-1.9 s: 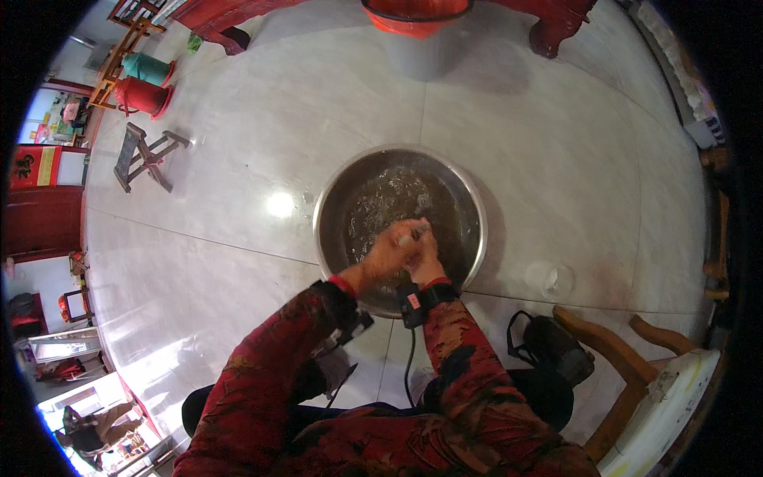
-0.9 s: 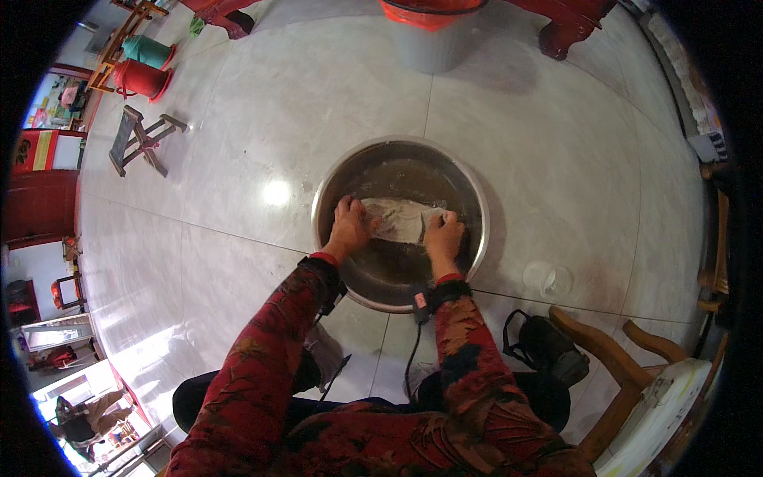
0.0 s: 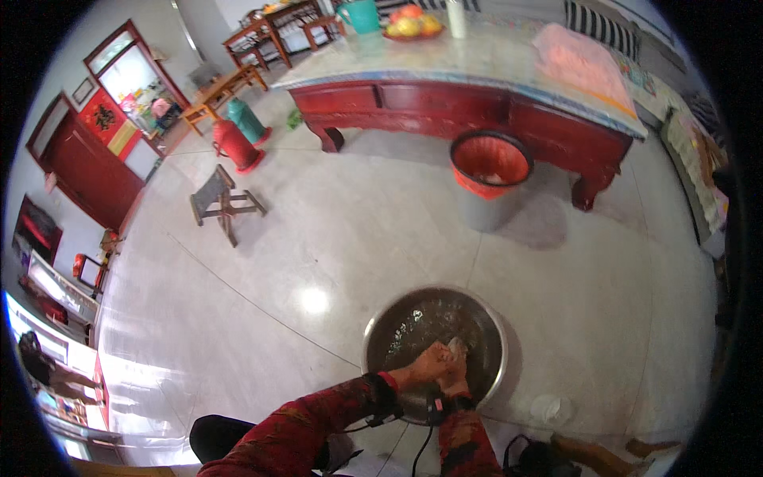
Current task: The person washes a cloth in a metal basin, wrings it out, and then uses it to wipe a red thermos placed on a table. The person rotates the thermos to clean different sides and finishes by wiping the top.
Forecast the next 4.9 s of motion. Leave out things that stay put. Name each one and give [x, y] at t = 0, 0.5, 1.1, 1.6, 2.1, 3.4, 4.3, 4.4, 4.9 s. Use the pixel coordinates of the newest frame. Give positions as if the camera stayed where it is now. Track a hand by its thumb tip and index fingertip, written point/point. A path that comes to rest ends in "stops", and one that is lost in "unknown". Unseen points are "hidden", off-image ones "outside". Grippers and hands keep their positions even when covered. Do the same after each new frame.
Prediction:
beige cloth: [455, 347] [442, 345] [431, 348] [450, 350] [446, 352] [433, 356] [429, 344] stops
left hand: [453, 363]/[447, 365] [452, 347]/[445, 352] [441, 347]/[439, 339] [442, 355]/[446, 352] [444, 360]/[448, 359] [440, 354]/[437, 356] [407, 335]/[402, 329] [412, 344]/[407, 338] [417, 357]/[417, 348]
right hand: [461, 343]/[440, 335] [454, 338]/[434, 336] [447, 342]/[432, 341] [449, 340]/[433, 336] [454, 341]/[437, 340] [442, 349]/[428, 349] [450, 338]/[462, 335] [447, 350]/[457, 340] [450, 361]/[456, 348]

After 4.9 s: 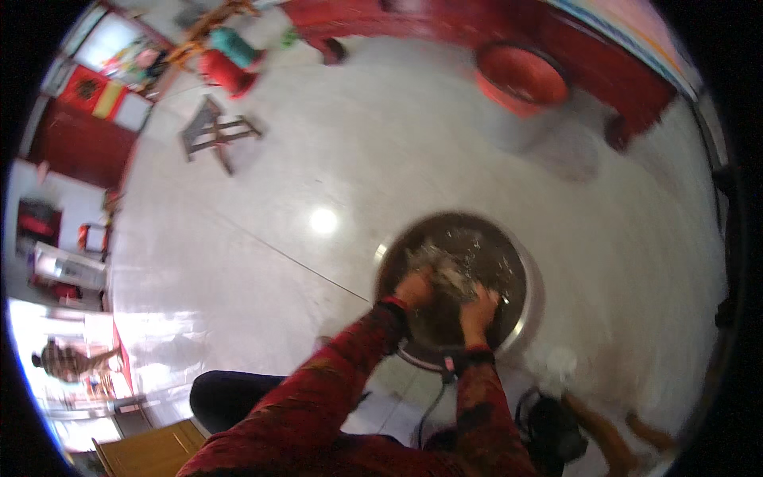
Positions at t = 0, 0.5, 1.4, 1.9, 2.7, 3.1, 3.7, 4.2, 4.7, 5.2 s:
beige cloth: [446, 273] [470, 280] [480, 289] [452, 285] [447, 288] [457, 278] [449, 284] [464, 294] [448, 287] [443, 292]
left hand: [434, 291]/[434, 280] [473, 290]/[466, 292] [477, 284]/[472, 286] [456, 262]/[450, 269] [455, 263]/[452, 268] [433, 272]/[423, 267] [432, 291]/[429, 280] [462, 283]/[458, 275] [456, 272]/[448, 269] [461, 283]/[447, 290]
right hand: [470, 298]/[477, 283] [460, 282]/[454, 269] [488, 276]/[460, 273] [460, 272]/[444, 277] [458, 272]/[444, 273] [480, 281]/[490, 272] [463, 301]/[469, 286] [462, 275]/[448, 271] [459, 280]/[443, 276] [448, 280]/[434, 273]

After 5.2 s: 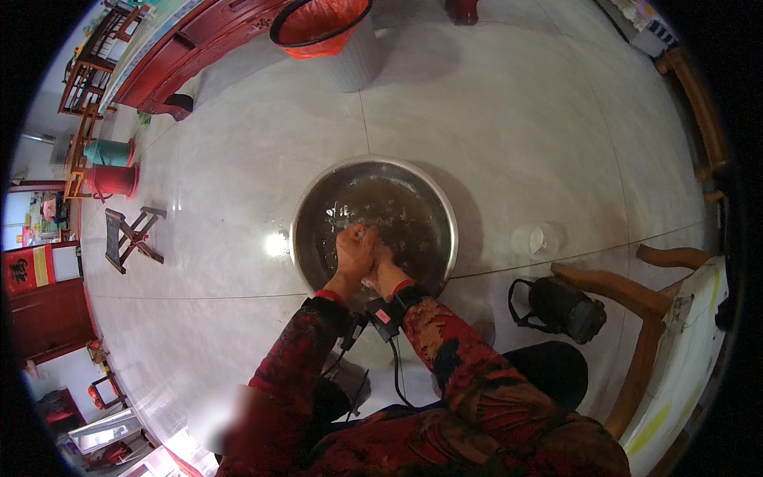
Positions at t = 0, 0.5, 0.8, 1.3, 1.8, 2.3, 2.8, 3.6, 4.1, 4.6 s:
beige cloth: [368, 247] [355, 267] [352, 224] [337, 214] [365, 221] [393, 221] [345, 243] [373, 228] [367, 239] [325, 204]
left hand: [373, 230]/[365, 244] [350, 230]/[351, 236] [310, 216]/[313, 227] [331, 206]/[345, 203] [359, 205]/[359, 203] [349, 206]/[352, 206] [352, 211]/[358, 211] [350, 182]/[362, 204] [345, 189]/[361, 209] [300, 175]/[306, 182]
right hand: [371, 233]/[355, 234] [357, 235]/[350, 244] [387, 185]/[392, 187] [325, 250]/[328, 241] [359, 200]/[350, 201] [390, 201]/[385, 200] [344, 241]/[340, 245] [351, 250]/[362, 240] [352, 258]/[363, 241] [315, 202]/[318, 188]

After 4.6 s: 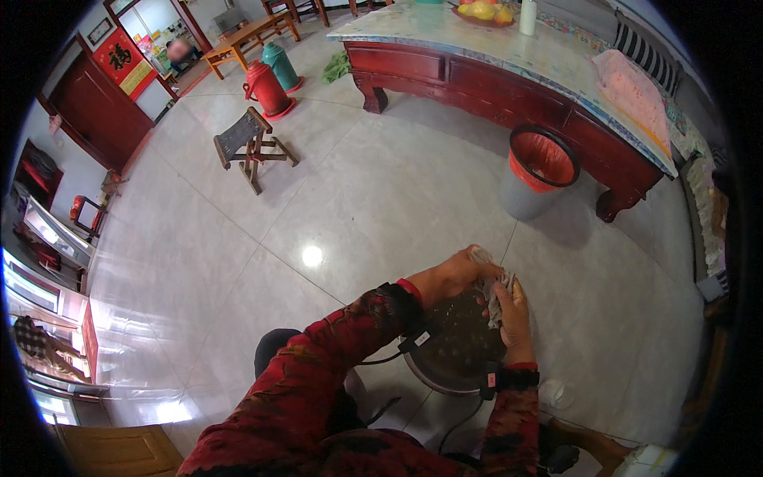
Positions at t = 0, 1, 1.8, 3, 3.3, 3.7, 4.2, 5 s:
beige cloth: [496, 290] [467, 308] [453, 281] [461, 277] [460, 265] [463, 268] [444, 256] [448, 280]
small clear plastic tub of white powder: [556, 394] [556, 394] [559, 396] [538, 364] stops
left hand: [501, 263]/[495, 268] [479, 297]/[484, 299] [465, 271]/[454, 270] [458, 261]/[465, 254] [453, 251]/[459, 245] [457, 261]/[464, 241] [414, 225]/[449, 234] [452, 259]/[460, 261]
right hand: [494, 284]/[492, 275] [503, 298]/[505, 302] [546, 388]/[571, 406] [545, 366]/[548, 363] [546, 368]/[547, 364] [531, 364]/[539, 359] [512, 363]/[529, 361] [529, 345]/[528, 363]

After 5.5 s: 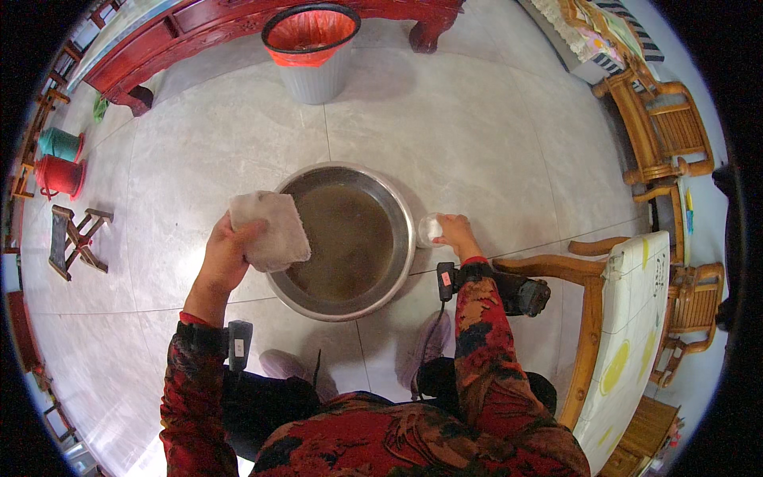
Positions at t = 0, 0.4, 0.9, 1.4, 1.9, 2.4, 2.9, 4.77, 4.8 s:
beige cloth: [272, 229] [267, 211] [248, 216] [263, 237] [251, 212] [262, 219] [282, 219] [279, 227] [278, 227]
left hand: [261, 220]/[266, 197] [253, 209]/[253, 190] [211, 196]/[240, 178] [236, 202]/[262, 193] [218, 202]/[253, 183] [215, 199]/[258, 183] [252, 197]/[278, 210] [246, 202]/[280, 196] [244, 202]/[279, 195]
right hand: [426, 221]/[437, 217] [439, 224]/[441, 221] [456, 190]/[456, 186] [254, 222]/[243, 207] [236, 285]/[244, 220] [273, 211]/[252, 221] [214, 278]/[233, 210] [303, 199]/[294, 198] [309, 196]/[301, 199]

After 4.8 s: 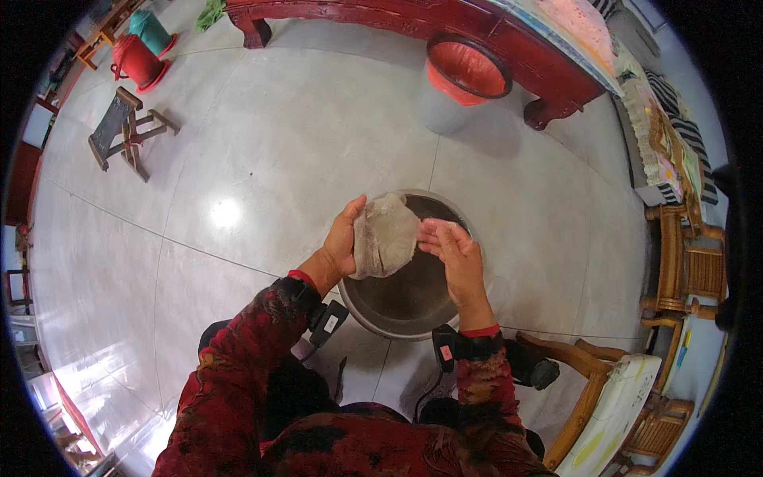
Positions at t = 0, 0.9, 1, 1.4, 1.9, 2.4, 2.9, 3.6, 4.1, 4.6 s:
beige cloth: [385, 235] [420, 251] [418, 242] [395, 233] [390, 215] [412, 218] [405, 213] [400, 238] [355, 217] [355, 226]
left hand: [363, 196]/[398, 206] [394, 269]/[398, 272] [390, 247]/[396, 255] [376, 204]/[399, 211] [374, 204]/[383, 205] [396, 226]/[395, 212] [368, 211]/[375, 201] [393, 226]/[396, 221] [333, 189]/[356, 192] [346, 201]/[357, 200]
right hand: [441, 227]/[425, 223] [469, 217]/[450, 208] [468, 223]/[453, 212] [397, 245]/[395, 229] [391, 223]/[380, 210] [410, 214]/[386, 202] [463, 218]/[444, 199] [444, 216]/[410, 206] [417, 274]/[428, 266] [419, 246]/[412, 261]

